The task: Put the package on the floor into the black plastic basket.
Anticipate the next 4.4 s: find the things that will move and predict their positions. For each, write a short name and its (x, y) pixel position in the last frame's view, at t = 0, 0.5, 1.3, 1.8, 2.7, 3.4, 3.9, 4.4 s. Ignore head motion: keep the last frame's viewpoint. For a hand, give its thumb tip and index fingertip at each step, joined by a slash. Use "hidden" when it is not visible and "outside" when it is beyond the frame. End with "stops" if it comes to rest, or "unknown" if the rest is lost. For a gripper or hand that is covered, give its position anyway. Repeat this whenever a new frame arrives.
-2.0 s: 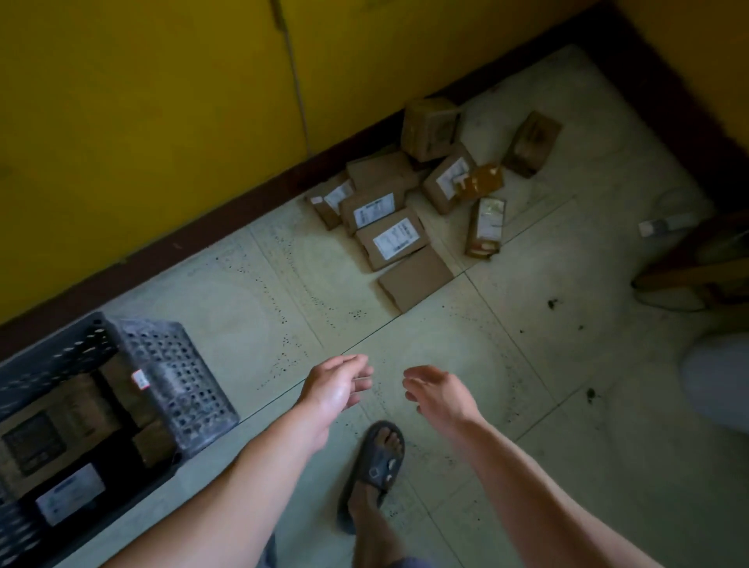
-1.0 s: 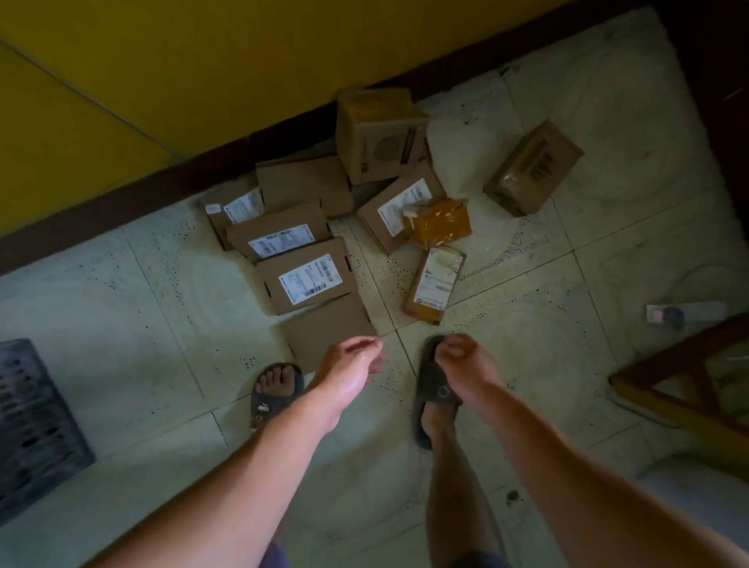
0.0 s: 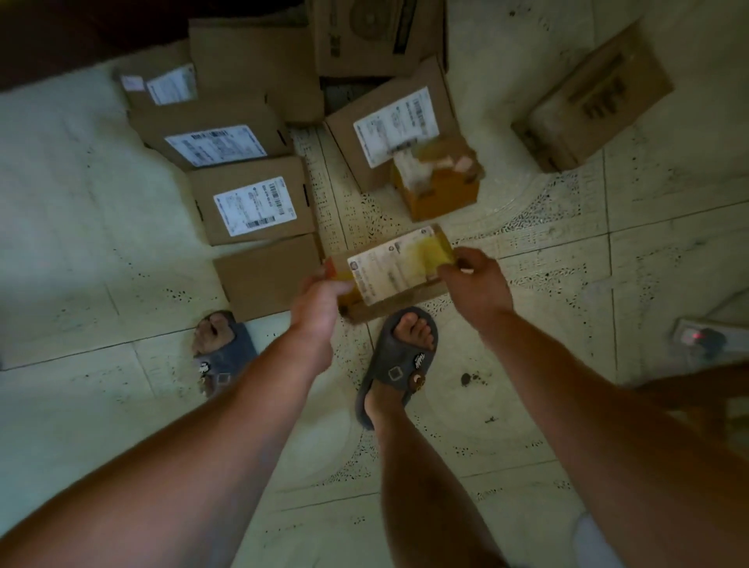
long package with white label and yellow tape: (392, 272) (244, 366) outside outside outside outside outside outside
left hand: (355, 285)/(347, 268) (140, 437)/(117, 382) outside outside outside outside outside outside
right hand: (440, 266)/(441, 260) (354, 378)/(334, 400) outside outside outside outside outside outside

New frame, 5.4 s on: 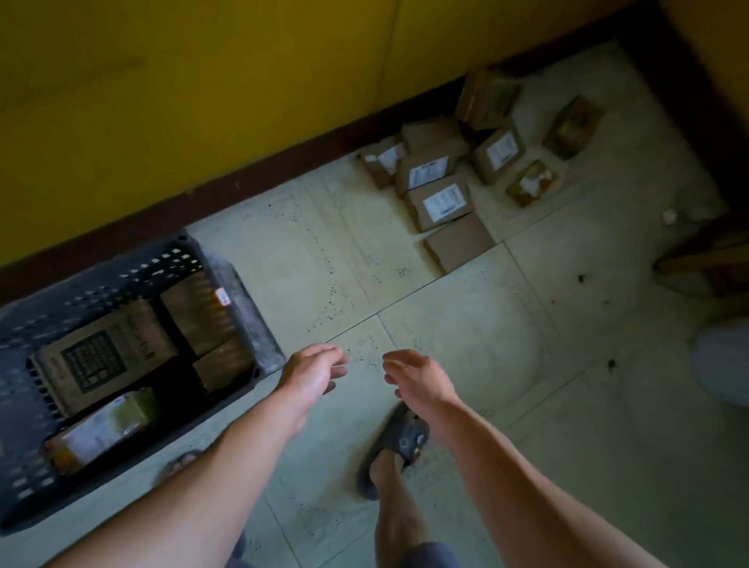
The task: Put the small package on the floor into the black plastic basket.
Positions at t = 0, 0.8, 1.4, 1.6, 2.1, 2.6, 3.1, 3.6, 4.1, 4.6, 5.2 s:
small orange-taped package: (532, 183) (532, 183) (532, 183) (532, 183) (529, 185) (543, 182) (526, 195) (407, 321) (215, 381) (125, 404) (133, 401)
left hand: (339, 348)/(346, 346) (577, 200)/(579, 202) (578, 165)/(576, 169) (570, 166)/(561, 171) (547, 173)/(532, 183) (559, 165)/(544, 163) (539, 186)/(521, 180) (410, 362)/(390, 345) (170, 427)/(162, 416) (87, 443)/(86, 438) (104, 403)/(91, 385)
right hand: (389, 361)/(382, 356) (613, 227)/(599, 235) (600, 160)/(594, 159) (579, 163)/(575, 160) (551, 167)/(553, 166) (576, 161)/(573, 165) (561, 174)/(566, 171) (437, 304)/(445, 299) (230, 366)/(237, 359) (104, 398)/(117, 374) (123, 393)/(124, 383)

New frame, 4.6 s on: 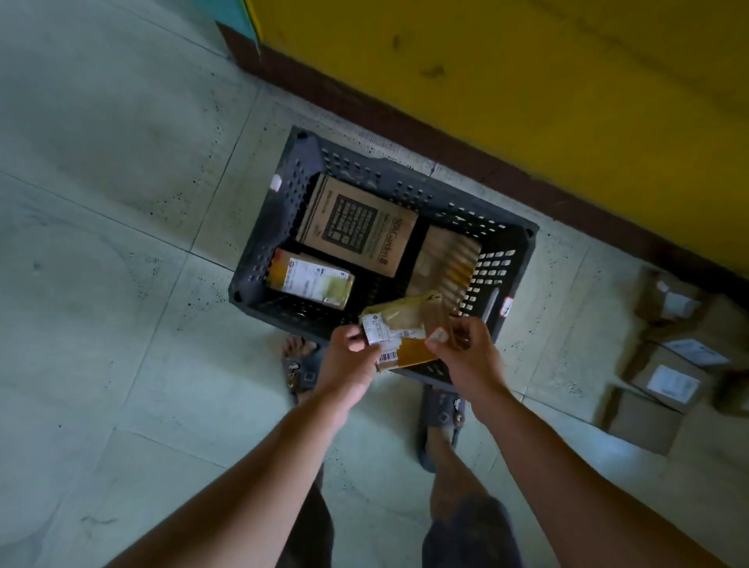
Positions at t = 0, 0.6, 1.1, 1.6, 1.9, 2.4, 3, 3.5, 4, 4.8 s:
small orange-taped package: (406, 331) (374, 304) (384, 299) (370, 305) (377, 302) (382, 306) (381, 307) (381, 302) (388, 305) (388, 305)
left hand: (381, 347)/(367, 329) (369, 294)/(368, 267) (381, 286)/(377, 273) (365, 291)/(362, 285) (369, 296)/(372, 273) (373, 304)/(379, 276) (376, 305)/(378, 277) (389, 325)/(396, 300) (323, 302)/(348, 264) (479, 335)/(479, 333)
right hand: (427, 334)/(445, 323) (385, 301)/(388, 292) (393, 294)/(412, 276) (385, 295)/(396, 283) (392, 290)/(402, 282) (399, 309)/(405, 302) (403, 320)/(415, 309) (407, 326)/(411, 316) (421, 330)/(416, 326) (490, 363)/(474, 355)

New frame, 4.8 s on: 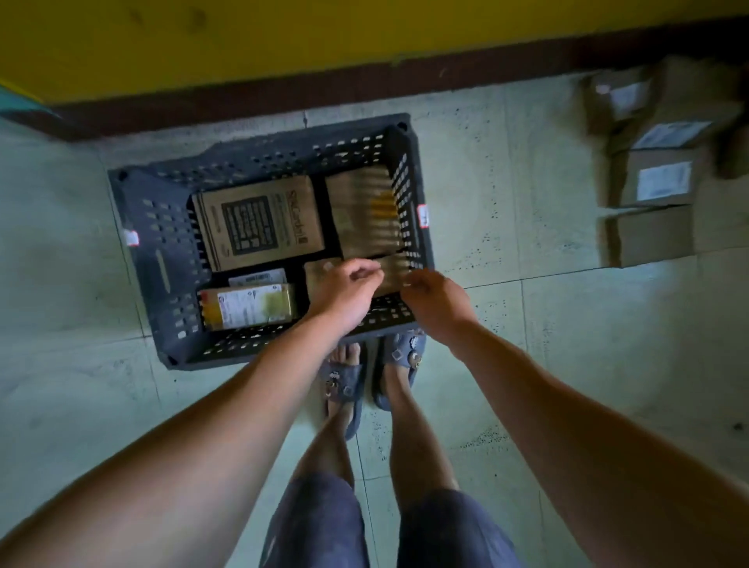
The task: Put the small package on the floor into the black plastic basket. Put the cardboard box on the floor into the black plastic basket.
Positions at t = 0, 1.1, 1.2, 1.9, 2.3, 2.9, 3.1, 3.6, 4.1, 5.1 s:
cardboard box with fan print: hidden outside outside outside outside outside outside outside outside (342, 298)
left hand: (384, 268)/(386, 264) outside outside outside outside outside outside outside outside (298, 330)/(280, 320)
right hand: (412, 288)/(397, 288) outside outside outside outside outside outside outside outside (390, 290)/(386, 248)

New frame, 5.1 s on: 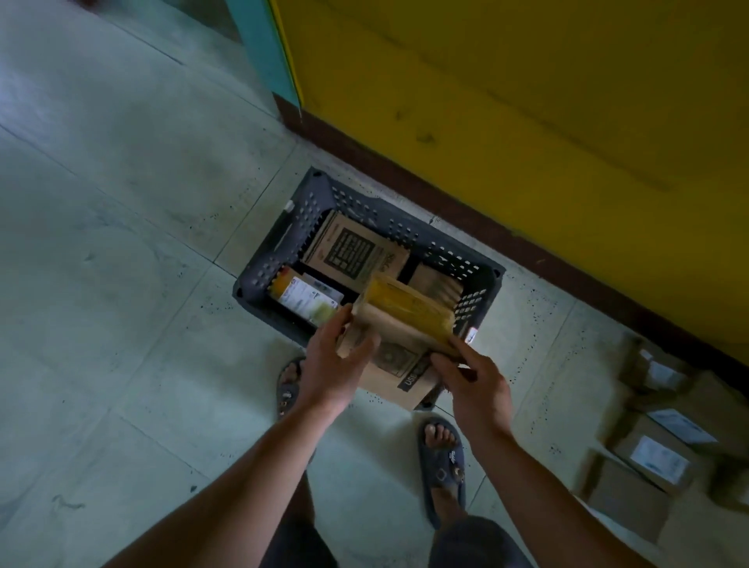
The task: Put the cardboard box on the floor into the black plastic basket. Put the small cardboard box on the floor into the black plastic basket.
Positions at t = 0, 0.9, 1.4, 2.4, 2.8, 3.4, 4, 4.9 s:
cardboard box with fan print: (400, 340) (415, 298) (436, 291) (436, 285) stops
left hand: (377, 333)/(377, 320) (394, 305)/(389, 296) (413, 292)/(403, 276) (538, 409)/(538, 411) outside outside outside outside
right hand: (438, 355)/(450, 331) (427, 325)/(425, 324) (431, 323)/(429, 319) (572, 440)/(568, 428) outside outside outside outside

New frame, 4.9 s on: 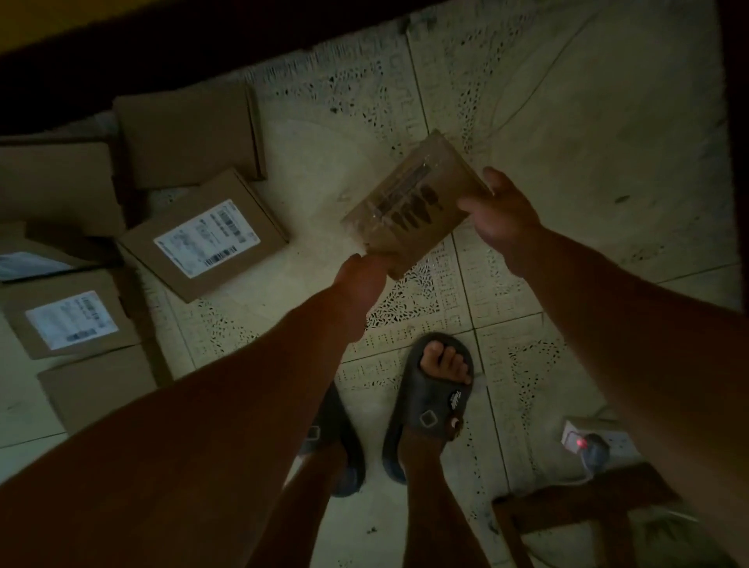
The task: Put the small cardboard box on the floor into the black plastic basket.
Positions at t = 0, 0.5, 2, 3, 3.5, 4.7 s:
small cardboard box with dark utensil print: (418, 204) (368, 240) hidden outside outside outside
left hand: (411, 265)/(396, 265) (294, 296)/(300, 240) unknown
right hand: (464, 197)/(483, 167) (459, 287)/(448, 273) unknown

